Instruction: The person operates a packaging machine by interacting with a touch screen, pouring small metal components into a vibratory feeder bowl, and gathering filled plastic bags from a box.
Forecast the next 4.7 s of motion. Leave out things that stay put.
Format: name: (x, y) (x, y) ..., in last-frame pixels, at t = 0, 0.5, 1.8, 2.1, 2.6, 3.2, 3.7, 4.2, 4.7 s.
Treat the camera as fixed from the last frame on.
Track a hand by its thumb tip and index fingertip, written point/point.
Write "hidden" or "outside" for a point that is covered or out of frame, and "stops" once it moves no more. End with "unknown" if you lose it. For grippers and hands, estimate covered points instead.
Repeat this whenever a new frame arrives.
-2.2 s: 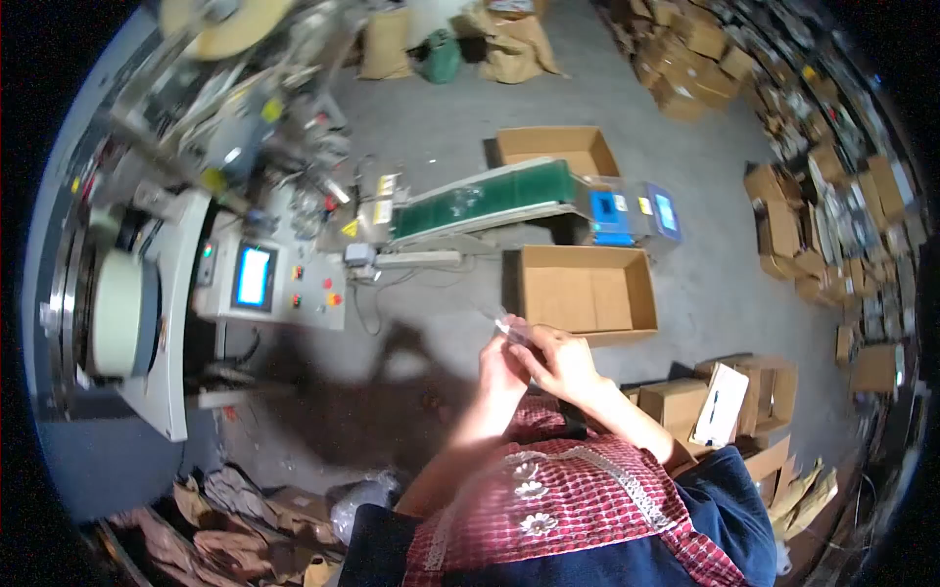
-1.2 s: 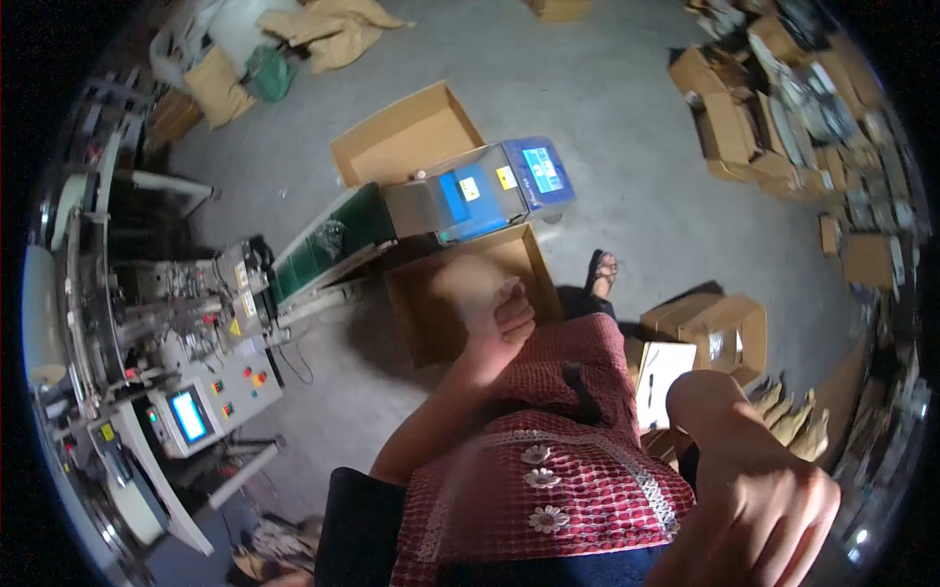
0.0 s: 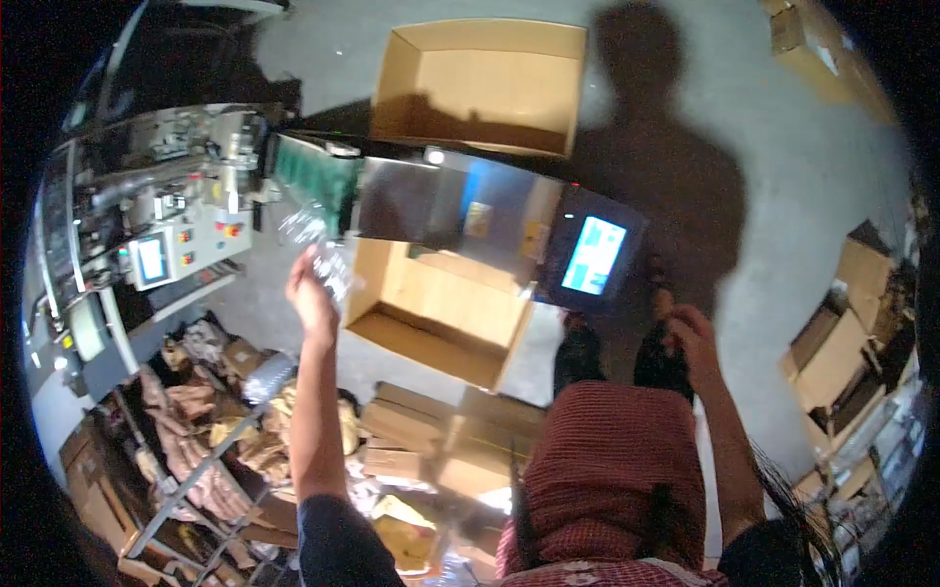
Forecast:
clear plastic bag of small metal parts: (332, 273) (521, 423) (604, 423) stops
clear plastic bag of small metal parts: (304, 227) (473, 384) (548, 373) (544, 369) (548, 371) (553, 375) stops
left hand: (311, 256)/(313, 246) (492, 408)/(488, 399) (577, 404)/(570, 391) stops
right hand: (674, 318)/(671, 314) (652, 278)/(626, 256) (641, 271)/(614, 249) (638, 272)/(610, 250) (640, 279)/(616, 259) (634, 280)/(608, 257) (640, 288)/(619, 266) (640, 288)/(619, 264) (627, 284)/(603, 262)

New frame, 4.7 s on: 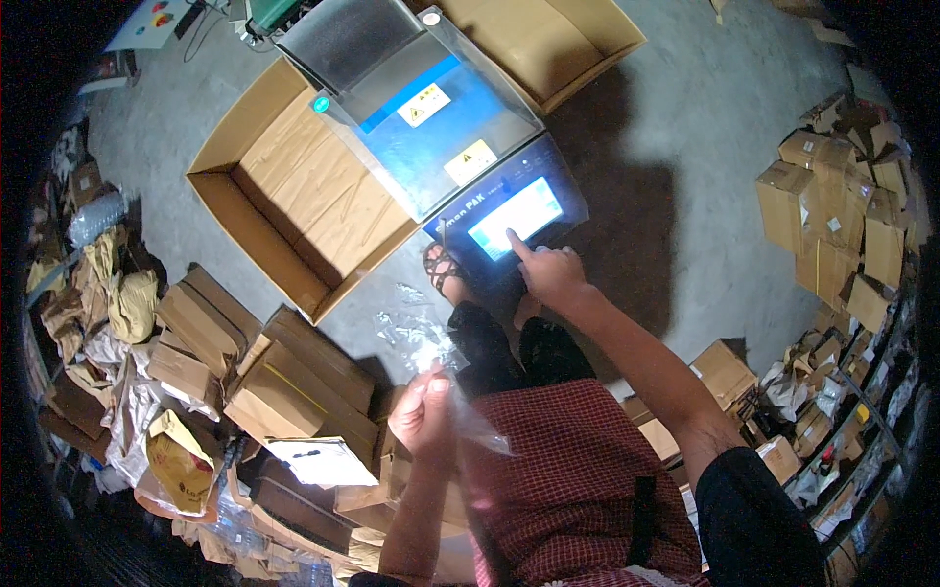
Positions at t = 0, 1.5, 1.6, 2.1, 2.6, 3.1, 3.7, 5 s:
clear plastic bag of small metal parts: (473, 423) (481, 419) (481, 419) (484, 418) (498, 432) (516, 489) (458, 278) (374, 298)
clear plastic bag of small metal parts: (419, 336) (435, 327) (438, 327) (439, 323) (463, 324) (511, 175) outside outside
clear plastic bag of small metal parts: hidden hidden hidden hidden hidden (559, 388) (496, 244) (477, 316)
left hand: (439, 381)/(434, 363) (446, 378)/(443, 362) (447, 378)/(444, 362) (449, 377)/(445, 359) (469, 384)/(470, 367) (525, 412)/(531, 408) (465, 221)/(470, 222) (386, 295)/(390, 277)
right hand: (528, 266)/(514, 230) (546, 269)/(540, 234) (546, 268)/(539, 232) (542, 271)/(532, 236) (490, 282)/(475, 309) (521, 195)/(510, 185) (505, 230)/(505, 222) (474, 296)/(473, 284)

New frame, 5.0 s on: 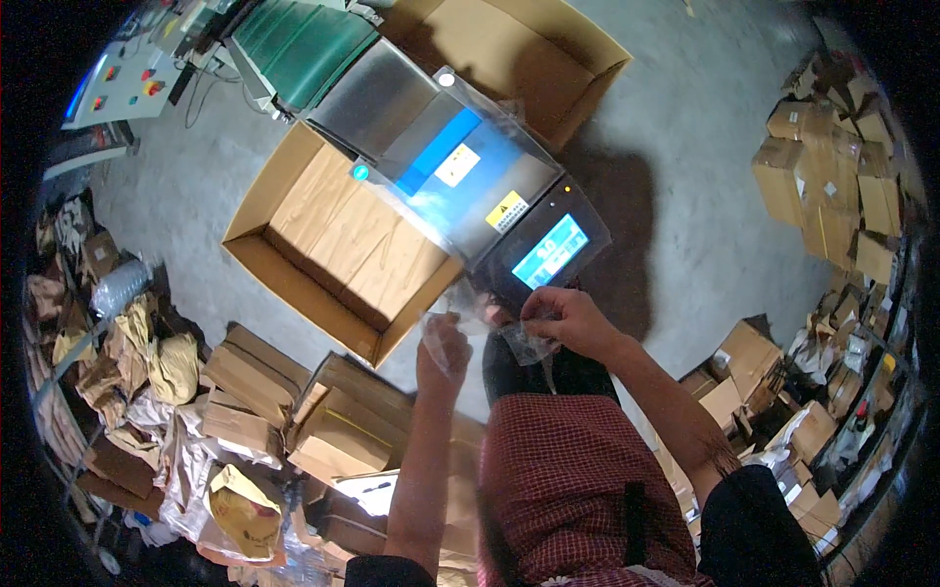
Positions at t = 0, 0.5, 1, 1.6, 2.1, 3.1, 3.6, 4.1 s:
clear plastic bag of small metal parts: (441, 342) (375, 276) (438, 291) (505, 394) (498, 383) (491, 375) (532, 410) (626, 373)
clear plastic bag of small metal parts: (463, 301) (405, 228) (427, 184) (427, 184) (427, 184) hidden hidden hidden
clear plastic bag of small metal parts: (530, 343) (546, 349) (533, 336) (512, 341) (504, 337) (443, 161) (445, 139) (445, 139)
left hand: (452, 338)/(451, 322) (386, 259)/(387, 259) (438, 274)/(452, 268) (499, 362)/(503, 355) (487, 353)/(490, 348) (461, 345)/(467, 342) (511, 376)/(517, 376) (603, 351)/(602, 351)
right hand: (531, 330)/(528, 319) (545, 339)/(544, 325) (540, 335)/(536, 314) (525, 339)/(520, 320) (517, 336)/(515, 311) (468, 186)/(492, 155) (524, 338)/(519, 322) (612, 274)/(603, 263)

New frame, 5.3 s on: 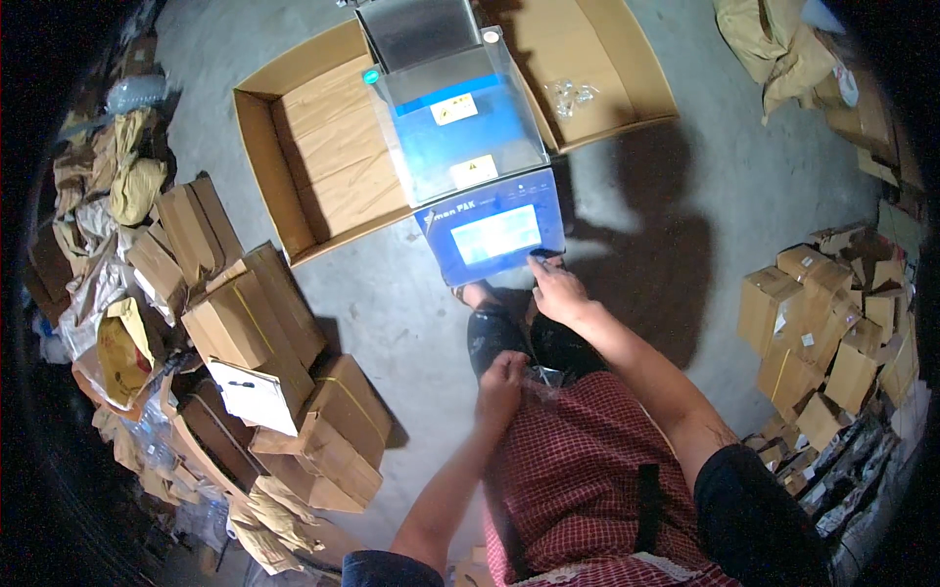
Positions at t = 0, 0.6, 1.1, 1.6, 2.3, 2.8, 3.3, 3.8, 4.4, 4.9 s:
left hand: (520, 357)/(520, 356) (504, 357)/(510, 357) (503, 355)/(508, 353) stops
right hand: (537, 289)/(533, 260) (510, 357)/(521, 353) (513, 365)/(511, 343) (518, 350)/(514, 324) (546, 278)/(539, 241) (545, 272)/(539, 237) (546, 275)/(540, 236) (534, 278)/(527, 242) (523, 277)/(513, 238) (523, 285)/(518, 250)

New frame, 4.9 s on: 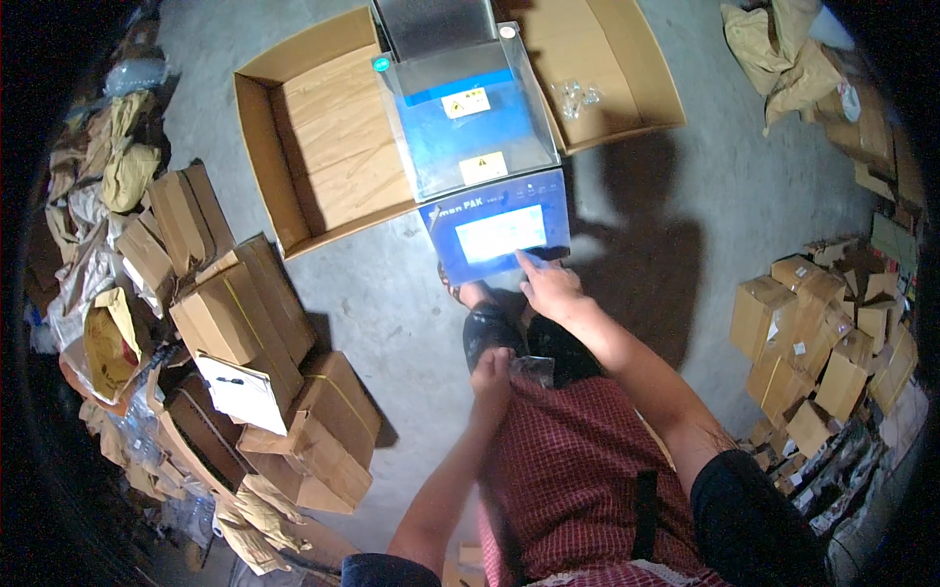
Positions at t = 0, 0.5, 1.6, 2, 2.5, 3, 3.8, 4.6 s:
right hand: (526, 286)/(522, 250) (563, 354)/(560, 345) (532, 286)/(525, 244) (539, 284)/(537, 241) (530, 267)/(534, 229) (533, 286)/(523, 251) (518, 303)/(512, 270) (522, 299)/(526, 277)

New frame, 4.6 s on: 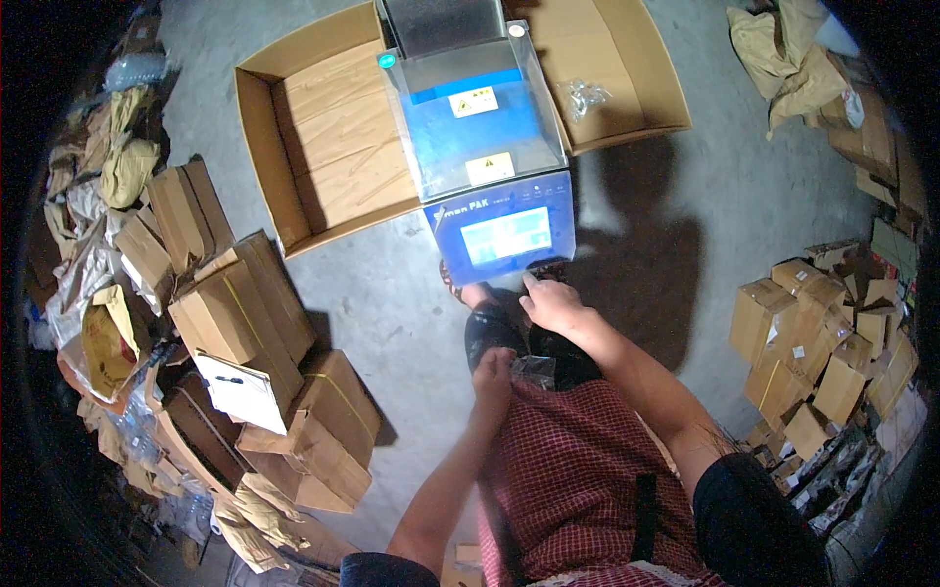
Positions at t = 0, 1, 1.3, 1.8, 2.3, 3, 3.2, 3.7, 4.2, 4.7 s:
right hand: (525, 301)/(529, 279) (532, 298)/(541, 259) (534, 299)/(542, 262) (533, 301)/(540, 265) (540, 290)/(548, 248) (545, 282)/(549, 240) (545, 282)/(547, 240) (526, 279)/(521, 237) (520, 288)/(515, 249) (513, 290)/(509, 251)

